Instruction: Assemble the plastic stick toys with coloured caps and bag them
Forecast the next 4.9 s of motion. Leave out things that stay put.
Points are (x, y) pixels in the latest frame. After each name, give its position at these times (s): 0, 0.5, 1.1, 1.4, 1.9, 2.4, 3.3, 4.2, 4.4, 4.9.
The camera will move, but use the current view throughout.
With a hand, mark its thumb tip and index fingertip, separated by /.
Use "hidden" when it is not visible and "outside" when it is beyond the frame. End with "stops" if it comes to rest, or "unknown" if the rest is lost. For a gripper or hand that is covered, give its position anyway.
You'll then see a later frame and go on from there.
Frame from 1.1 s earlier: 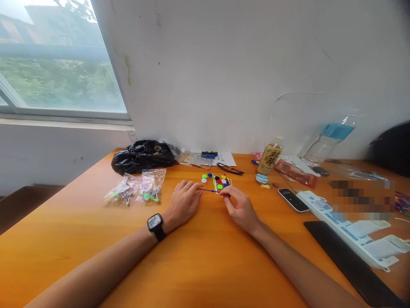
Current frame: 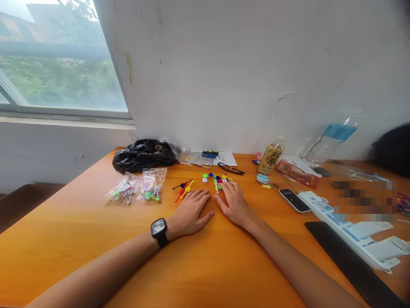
blue plastic stick: (213, 177) (215, 178) (217, 194) (215, 200) (209, 196) (212, 197) (215, 203) (212, 204) (213, 207) (215, 204)
blue round cap: (211, 175) (211, 175) (212, 190) (209, 198) (208, 198) (208, 197) (212, 205) stops
left hand: (213, 214)/(214, 197) (213, 214)/(215, 198) (211, 213)/(210, 185) (211, 211)/(212, 188) (207, 204)/(210, 184) (207, 206)/(212, 198) (211, 214)/(212, 209) (203, 200)/(209, 188) (209, 209)/(215, 199) (210, 208)/(215, 204)
right hand: (217, 196)/(216, 186) (216, 196)/(215, 188) (221, 194)/(225, 205) (220, 199)/(227, 213) (218, 196)/(219, 205) (216, 197)/(215, 198) (221, 201)/(219, 202) (224, 189)/(218, 201) (226, 186)/(223, 195) (225, 187)/(222, 192)

